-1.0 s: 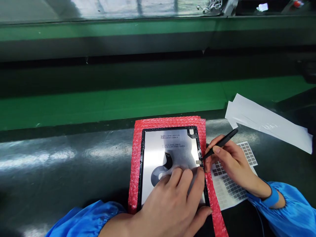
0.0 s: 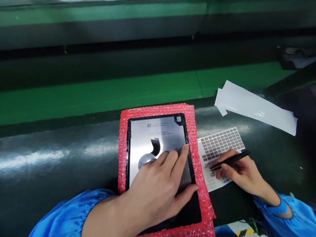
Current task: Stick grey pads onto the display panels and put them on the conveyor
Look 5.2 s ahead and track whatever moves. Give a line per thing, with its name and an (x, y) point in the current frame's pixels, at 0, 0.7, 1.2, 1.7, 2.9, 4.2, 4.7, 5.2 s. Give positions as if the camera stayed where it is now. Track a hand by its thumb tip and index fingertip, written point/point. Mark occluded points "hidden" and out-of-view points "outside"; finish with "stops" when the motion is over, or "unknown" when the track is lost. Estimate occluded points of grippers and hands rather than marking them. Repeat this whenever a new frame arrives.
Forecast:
black tweezers: (231, 160) (225, 176) (230, 170) (148, 146) (150, 135) (225, 135) (217, 144) (218, 145)
display panel with flex cable: (161, 166) (161, 166) (161, 166) (161, 166) (161, 166) (130, 68) (80, 78) (80, 78)
red bubble wrap sleeve: (162, 166) (162, 166) (162, 166) (162, 166) (162, 166) (133, 73) (81, 81) (81, 81)
left hand: (193, 180)/(187, 148) (195, 180)/(185, 147) (192, 191)/(187, 156) (174, 210)/(174, 169) (169, 218)/(167, 169) (147, 64)/(141, 50) (162, 135)/(162, 129) (184, 187)/(185, 161)
right hand: (221, 165)/(219, 165) (215, 183)/(213, 181) (222, 172)/(223, 178) (134, 152)/(138, 152) (137, 139)/(143, 142) (222, 133)/(215, 131) (208, 149)/(209, 149) (209, 148)/(210, 148)

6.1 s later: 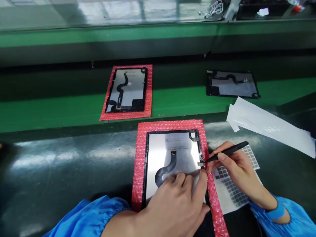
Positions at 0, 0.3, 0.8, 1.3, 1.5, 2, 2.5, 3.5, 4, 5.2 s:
black tweezers: (227, 152) (226, 151) (225, 151) (253, 170) (251, 197) (248, 208) (247, 205) (233, 172) (167, 150) (173, 147)
small grey pad: (200, 164) (200, 164) (200, 164) hidden hidden hidden hidden (196, 186) hidden hidden
left hand: (204, 204)/(202, 173) (203, 204)/(202, 171) (204, 205)/(201, 169) (201, 198)/(201, 162) (203, 196)/(202, 162) (207, 195)/(201, 163) (207, 195)/(200, 162) (204, 236)/(195, 187) unknown
right hand: (218, 154)/(215, 156) (216, 153)/(213, 155) (215, 153)/(213, 156) (245, 174)/(241, 173) (240, 200)/(237, 200) (236, 212)/(231, 209) (235, 208)/(231, 206) (218, 175)/(215, 177) (154, 155)/(161, 157) (161, 150)/(167, 152)

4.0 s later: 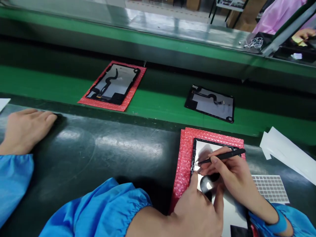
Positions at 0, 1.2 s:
black tweezers: (222, 156) (231, 155)
right hand: (211, 157)/(210, 161) (221, 154)/(218, 157)

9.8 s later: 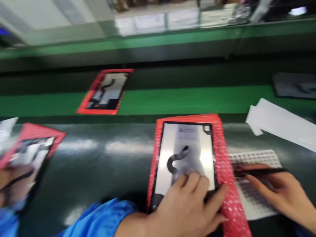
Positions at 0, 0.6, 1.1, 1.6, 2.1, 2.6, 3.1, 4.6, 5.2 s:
black tweezers: (259, 172) (262, 173) (261, 173) (261, 172) (259, 171) (272, 169) (247, 153) (277, 199) (260, 182)
small grey pad: hidden hidden (236, 178) (236, 178) (236, 178) (241, 180) (214, 161) hidden hidden
left hand: (225, 218)/(227, 186) (215, 210)/(227, 185) (220, 211)/(228, 184) (221, 219)/(228, 189) (218, 218)/(227, 188) (218, 221)/(225, 185) (214, 204)/(214, 172) (220, 193)/(216, 160) (227, 195)/(219, 159)
right hand: (253, 179)/(247, 176) (252, 176)/(246, 174) (250, 178)/(245, 174) (251, 176)/(245, 175) (249, 175)/(243, 174) (264, 171)/(256, 170) (234, 153)/(230, 152) (259, 200)/(254, 197) (247, 185)/(241, 182)

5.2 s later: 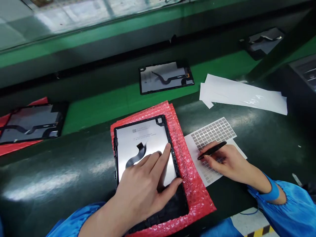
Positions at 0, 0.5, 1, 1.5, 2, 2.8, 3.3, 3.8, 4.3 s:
black tweezers: (212, 151) (212, 150) (217, 144) (126, 153) (135, 149) (136, 148) (133, 149) (170, 139) (209, 134)
left hand: (178, 176)/(170, 146) (177, 178)/(169, 149) (180, 189)/(170, 157) (170, 206)/(161, 166) (163, 187)/(160, 172) (163, 188)/(162, 169) (158, 188)/(157, 174) (135, 205)/(126, 197) (109, 168)/(113, 173)
right hand: (203, 157)/(200, 157) (203, 157)/(200, 156) (208, 147)/(210, 149) (109, 164)/(123, 161) (122, 157)/(133, 156) (122, 155)/(133, 157) (119, 157)/(131, 158) (159, 142)/(162, 138) (201, 136)/(202, 134)

